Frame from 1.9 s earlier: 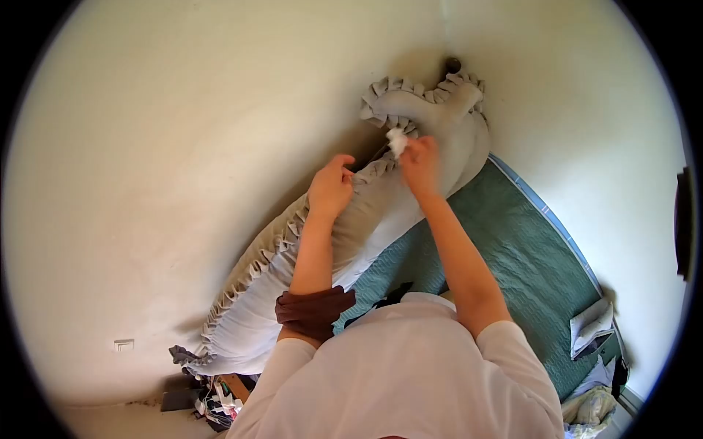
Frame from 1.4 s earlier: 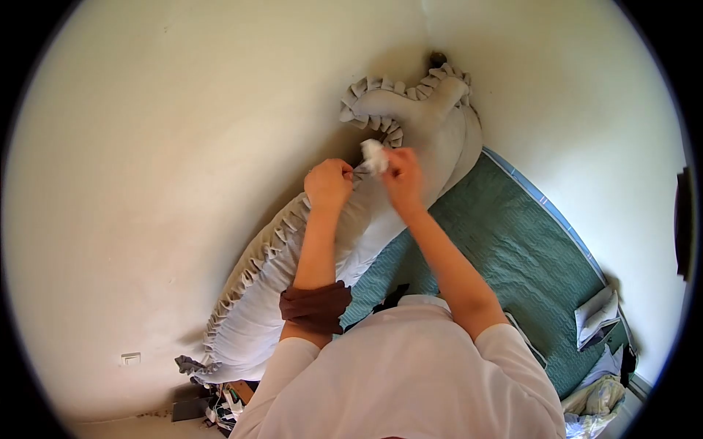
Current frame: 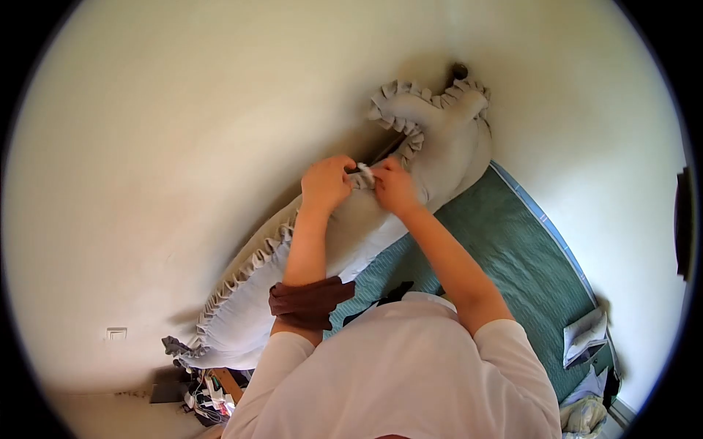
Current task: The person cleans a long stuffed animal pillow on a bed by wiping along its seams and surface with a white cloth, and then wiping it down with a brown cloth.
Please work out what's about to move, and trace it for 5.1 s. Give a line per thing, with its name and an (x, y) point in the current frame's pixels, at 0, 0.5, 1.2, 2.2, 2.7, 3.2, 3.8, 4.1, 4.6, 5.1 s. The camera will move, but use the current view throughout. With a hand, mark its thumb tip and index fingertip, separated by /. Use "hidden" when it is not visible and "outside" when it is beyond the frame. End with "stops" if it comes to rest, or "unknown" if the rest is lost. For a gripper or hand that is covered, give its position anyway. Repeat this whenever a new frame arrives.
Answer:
white cloth: (366, 173) (389, 162) (283, 230) (298, 204) (267, 236) (275, 218) (269, 235) (262, 235) (268, 230) (310, 187)
left hand: (347, 182)/(347, 167) (337, 187)/(331, 174) (269, 250)/(261, 239) (272, 236)/(269, 221) (269, 236)/(264, 213) (276, 247)/(273, 238) (267, 232)/(271, 228) (263, 234)/(267, 228) (262, 238)/(264, 231) (280, 227)/(280, 219)
right hand: (372, 180)/(366, 173) (399, 171)/(391, 167) (307, 219)/(292, 212) (310, 210)/(296, 201) (285, 238)/(273, 234) (290, 214)/(276, 207) (284, 239)/(270, 235) (272, 238)/(261, 234) (279, 233)/(271, 229) (313, 191)/(307, 179)

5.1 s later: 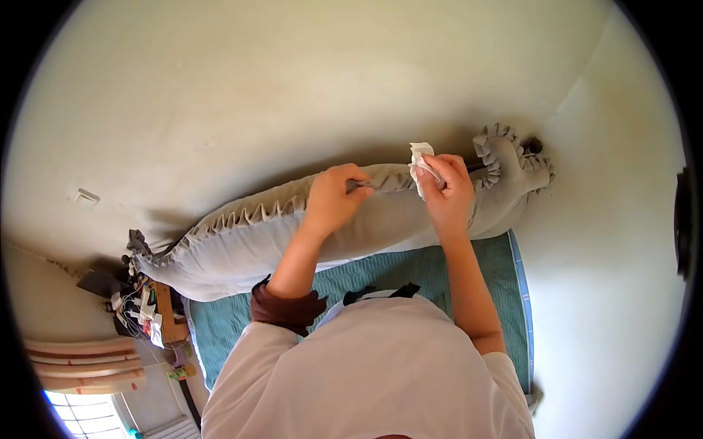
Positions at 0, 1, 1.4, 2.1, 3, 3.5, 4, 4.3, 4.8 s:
white cloth: (422, 165) (375, 175) (401, 177) (391, 169) (444, 162) (401, 174) (432, 161) (331, 193) (319, 192)
left hand: (360, 182)/(362, 174) (350, 175)/(360, 167) (353, 173)/(361, 168) (359, 176)/(364, 179) (377, 182)/(373, 169) (360, 170)/(360, 175) (310, 174)/(312, 159) (315, 198)/(317, 194) (299, 189)/(305, 192)
right hand: (421, 170)/(424, 157) (386, 185)/(378, 175) (409, 186)/(403, 176) (394, 177)/(392, 161) (446, 165)/(447, 153) (406, 182)/(400, 165) (438, 167)/(435, 149) (346, 202)/(331, 188) (334, 199)/(320, 187)

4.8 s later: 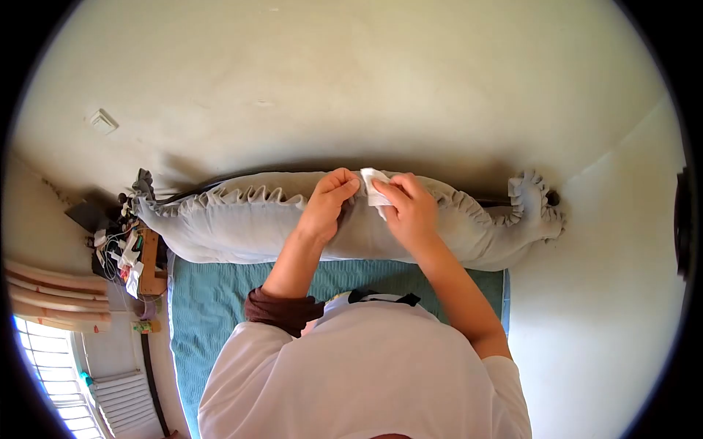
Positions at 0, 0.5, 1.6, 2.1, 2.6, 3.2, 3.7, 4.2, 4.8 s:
white cloth: (375, 189) (417, 190) (387, 186) (406, 185) (373, 185) (365, 188) (396, 188) (370, 188) (366, 185)
left hand: (354, 179)/(358, 184) (346, 169)/(353, 172) (360, 172)/(367, 176) (359, 173)/(368, 177) (357, 179)/(366, 183) (358, 179)/(371, 179) (356, 193)/(356, 181) (344, 174)/(349, 182) (350, 176)/(356, 179)
right hand: (386, 200)/(378, 184) (419, 201)/(418, 188) (397, 197)/(390, 183) (411, 188)/(408, 177) (387, 192)/(376, 175) (378, 194)/(367, 175) (405, 190)/(398, 175) (384, 195)/(372, 177) (377, 191)/(370, 179)

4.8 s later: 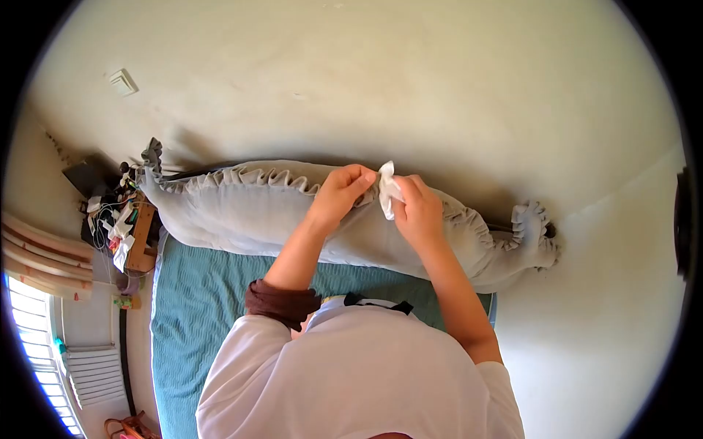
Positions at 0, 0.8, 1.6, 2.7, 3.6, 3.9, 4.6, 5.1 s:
white cloth: (388, 189) (395, 171) (393, 181) (408, 163) (362, 168) (409, 178) (368, 173) (366, 171)
left hand: (375, 178)/(379, 181) (367, 172)/(375, 177) (365, 161)/(369, 172) (373, 157)/(373, 171) (368, 153)/(372, 161) (367, 155)/(374, 166) (367, 180)/(375, 178) (358, 162)/(369, 167)
right hand: (397, 196)/(393, 184) (410, 178)/(407, 153) (395, 193)/(393, 179) (412, 177)/(410, 159) (383, 180)/(381, 168) (412, 191)/(414, 181) (378, 192)/(374, 171) (373, 185)/(369, 167)

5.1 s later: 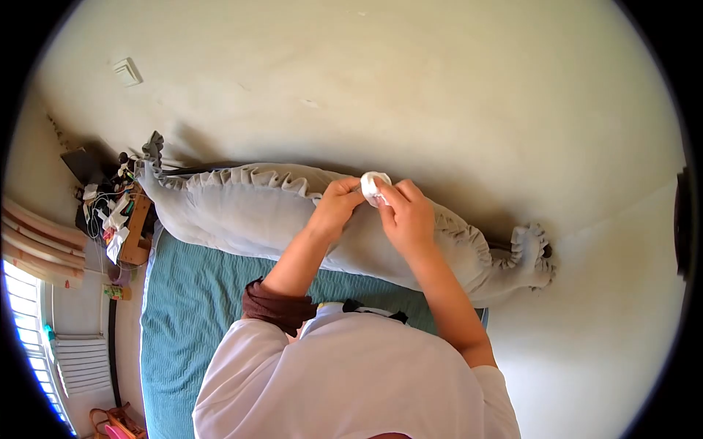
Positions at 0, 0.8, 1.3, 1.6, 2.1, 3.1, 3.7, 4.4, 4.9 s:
white cloth: (375, 188) (403, 185) (379, 186) (389, 184) (373, 191) (362, 200) (387, 195) (383, 188) (349, 189)
left hand: (368, 178)/(377, 183) (365, 175)/(378, 183) (362, 175)/(373, 184) (363, 172)/(373, 183) (366, 177)/(373, 179) (357, 199)/(356, 197) (353, 183)/(363, 181) (349, 191)/(346, 174) (333, 174)/(338, 185)
right hand: (381, 202)/(378, 183) (402, 205)/(402, 180) (377, 195)/(381, 183) (389, 196)/(394, 179) (376, 198)/(376, 181) (369, 210)/(366, 192) (390, 198)/(387, 180) (384, 189)/(385, 178) (359, 193)/(355, 183)

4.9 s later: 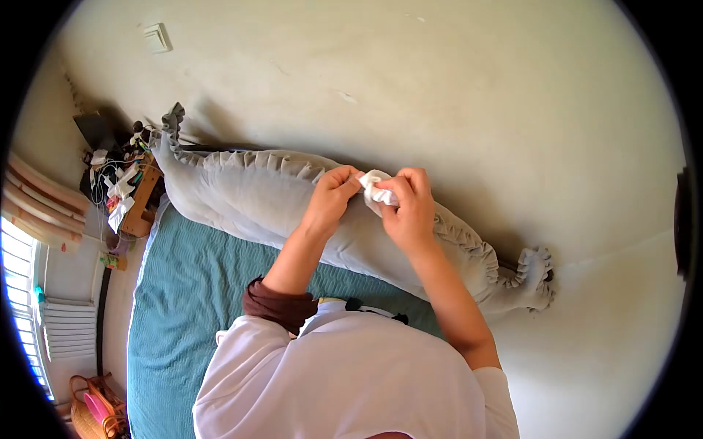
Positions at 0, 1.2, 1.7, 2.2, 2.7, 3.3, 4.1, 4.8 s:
white cloth: (377, 190) (363, 178) (368, 165) (372, 181) (401, 195) (388, 178) (370, 180) (343, 187)
left hand: (362, 172)/(365, 184) (356, 169)/(363, 175) (353, 167)/(359, 176) (353, 162)/(358, 173) (353, 171)/(360, 177) (340, 166)/(344, 175) (324, 151)/(333, 163) (313, 151)/(327, 164)
right hand: (386, 195)/(385, 185) (367, 185)/(365, 172) (374, 192)/(361, 175) (375, 195)/(376, 177) (399, 205)/(401, 196) (388, 184)/(390, 174) (383, 186)/(378, 180) (342, 185)/(344, 180)

